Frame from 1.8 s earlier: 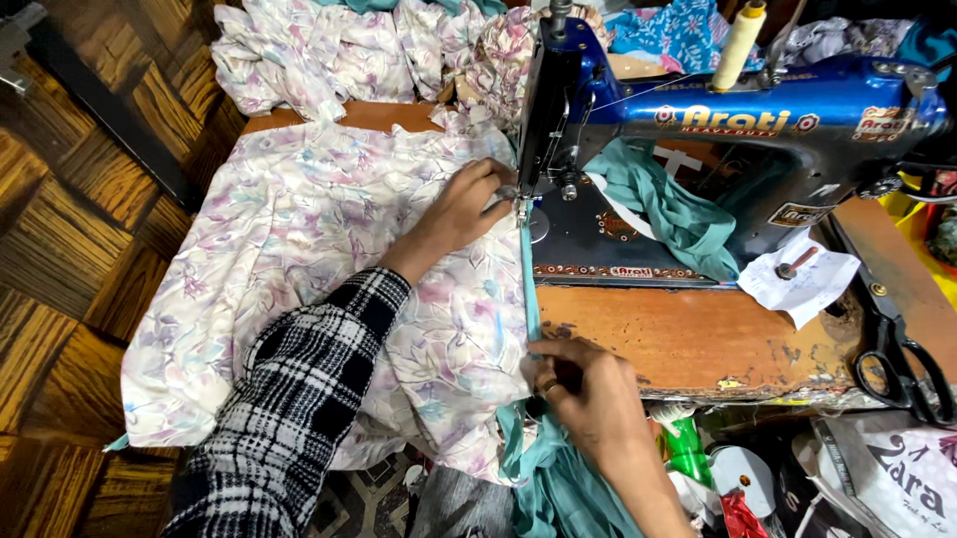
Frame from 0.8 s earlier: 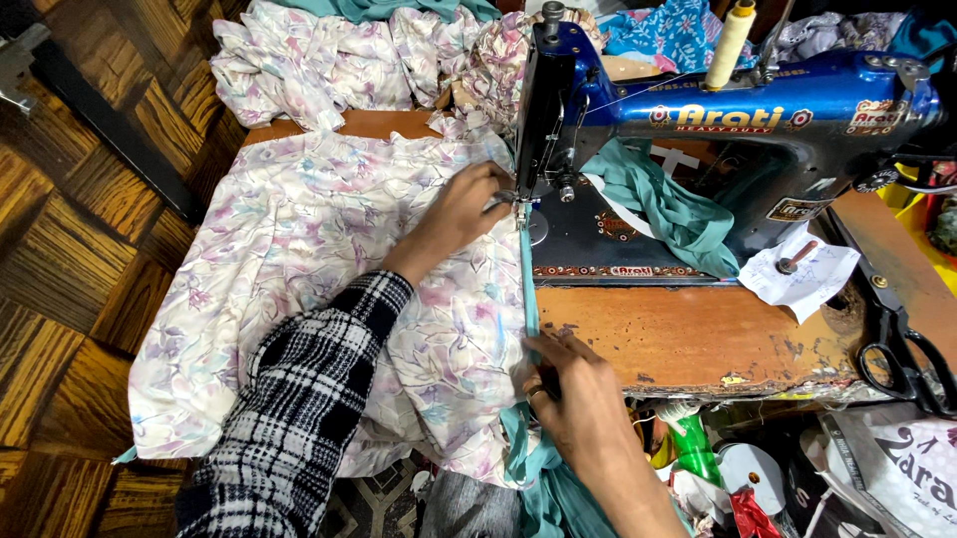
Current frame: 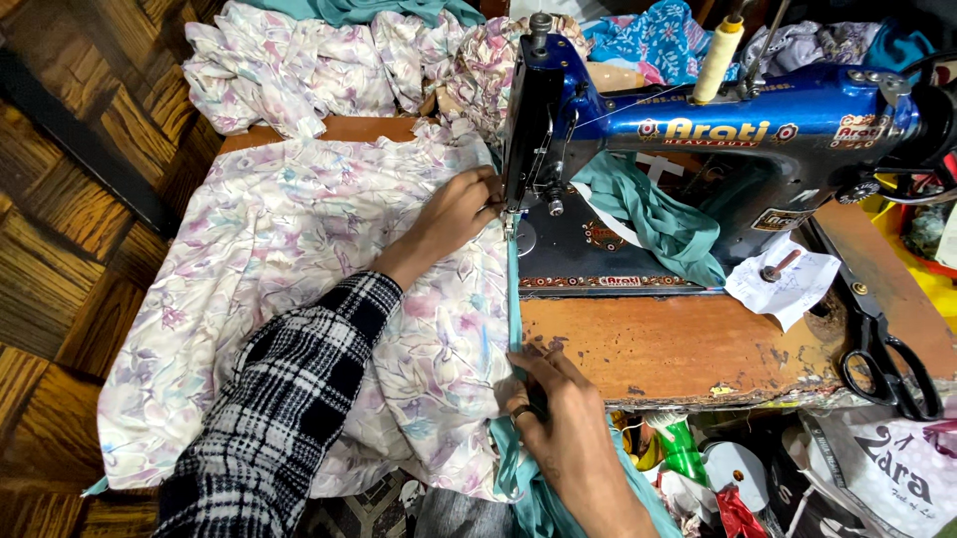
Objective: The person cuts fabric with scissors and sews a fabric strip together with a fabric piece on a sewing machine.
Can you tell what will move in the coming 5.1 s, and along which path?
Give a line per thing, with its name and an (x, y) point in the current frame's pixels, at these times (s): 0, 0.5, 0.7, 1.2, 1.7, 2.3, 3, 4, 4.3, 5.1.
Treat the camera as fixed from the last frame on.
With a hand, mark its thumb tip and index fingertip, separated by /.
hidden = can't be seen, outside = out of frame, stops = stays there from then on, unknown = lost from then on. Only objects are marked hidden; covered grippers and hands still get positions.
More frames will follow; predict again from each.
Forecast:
white floral fabric piece: (318, 278) (325, 302) (325, 302) (324, 308) (321, 304) (321, 291) (316, 284) (309, 267) stops
teal fabric strip: (514, 329) (521, 335) (527, 338) (518, 340) (518, 338) (521, 332) (515, 323) (509, 289) (510, 283) (511, 268)
left hand: (501, 205)/(498, 198) (481, 237)/(486, 238) (493, 362)/(506, 353) (487, 438)/(509, 399) (471, 309)/(478, 311) (499, 212)/(491, 199) (506, 192)/(510, 181) (507, 157)/(500, 158) (505, 152)/(495, 154) (507, 150)/(493, 147)
right hand: (523, 403)/(509, 353) (531, 397)/(516, 355) (539, 390)/(524, 356) (530, 405)/(513, 356) (529, 417)/(511, 355) (525, 411)/(512, 350) (520, 402)/(507, 339) (510, 349)/(503, 297) (512, 339)/(505, 288) (510, 322)/(505, 275)

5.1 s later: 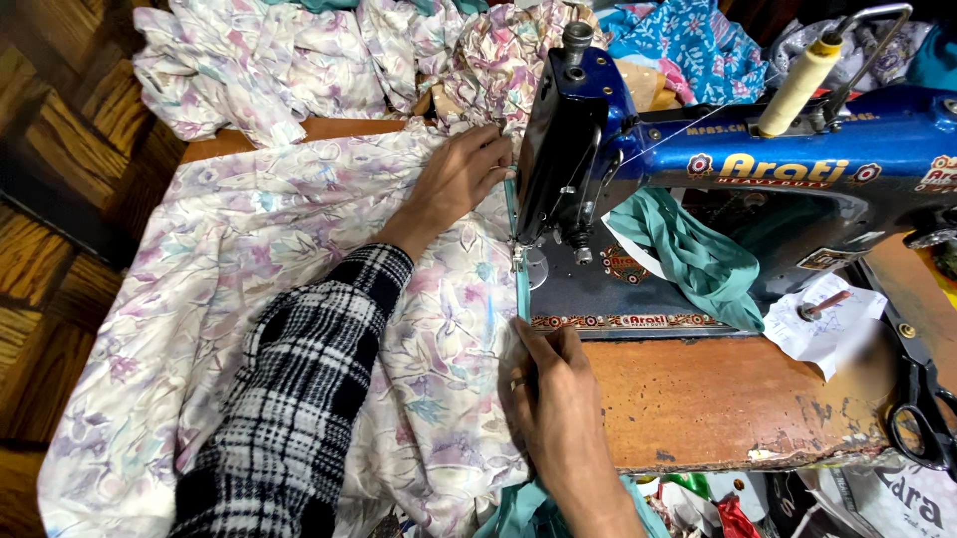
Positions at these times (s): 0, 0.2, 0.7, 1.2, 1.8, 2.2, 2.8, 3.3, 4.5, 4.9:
white floral fabric piece: (292, 299) (292, 302) (310, 347) (310, 347) (310, 347) (310, 347) (310, 347) (310, 347) (310, 347) (312, 323)
teal fabric strip: (523, 311) (523, 312) (547, 389) (557, 428) (547, 434) (542, 432) (551, 440) (550, 432) (536, 377) (537, 363)
thin white cord: hidden hidden hidden hidden (581, 418) (581, 397) (556, 441) (552, 425) hidden hidden
left hand: (518, 167)/(501, 164) (507, 174)/(497, 168) (514, 327)/(515, 344) (562, 421)/(552, 401) (550, 432)/(544, 410) (540, 435)/(535, 411) (547, 429)/(554, 432) (566, 441)/(551, 439) (514, 440)/(511, 445) (507, 231)/(503, 237)
right hand: (522, 375)/(516, 318) (535, 376)/(519, 318) (574, 438)/(569, 353) (610, 494)/(602, 439) (575, 437)/(603, 357) (596, 430)/(597, 382) (571, 509)/(561, 472) (569, 421)/(597, 358) (539, 415)/(530, 385) (552, 426)/(532, 377)

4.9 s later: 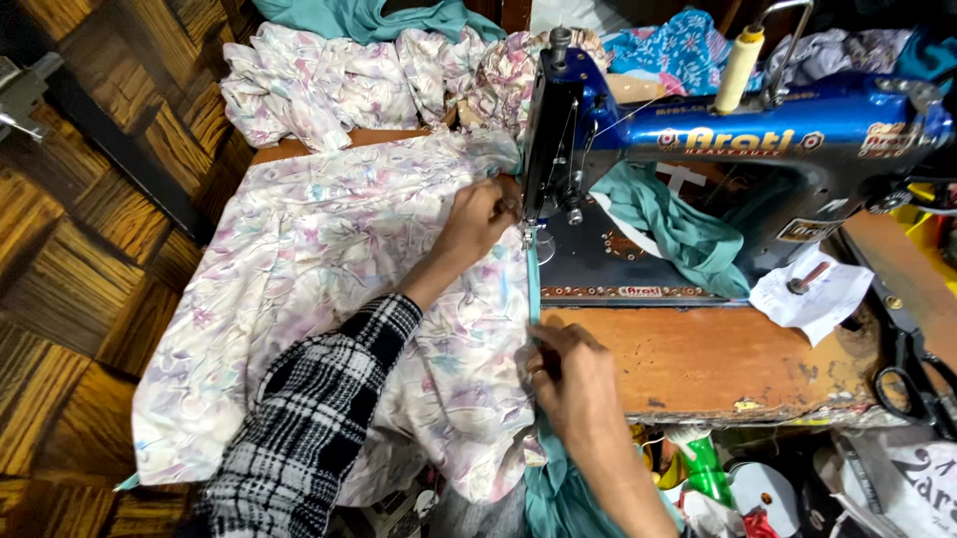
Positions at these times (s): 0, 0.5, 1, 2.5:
white floral fabric piece: (347, 296) (344, 288) (339, 289) (332, 283)
teal fabric strip: (534, 317) (531, 310) (528, 309) (512, 267)
left hand: (512, 214)/(509, 218) (520, 225)/(529, 201) (515, 213)/(516, 214) (513, 172)/(502, 167)
right hand: (546, 370)/(530, 330) (544, 370)/(527, 322) (528, 362)/(523, 318) (499, 319)/(502, 284)

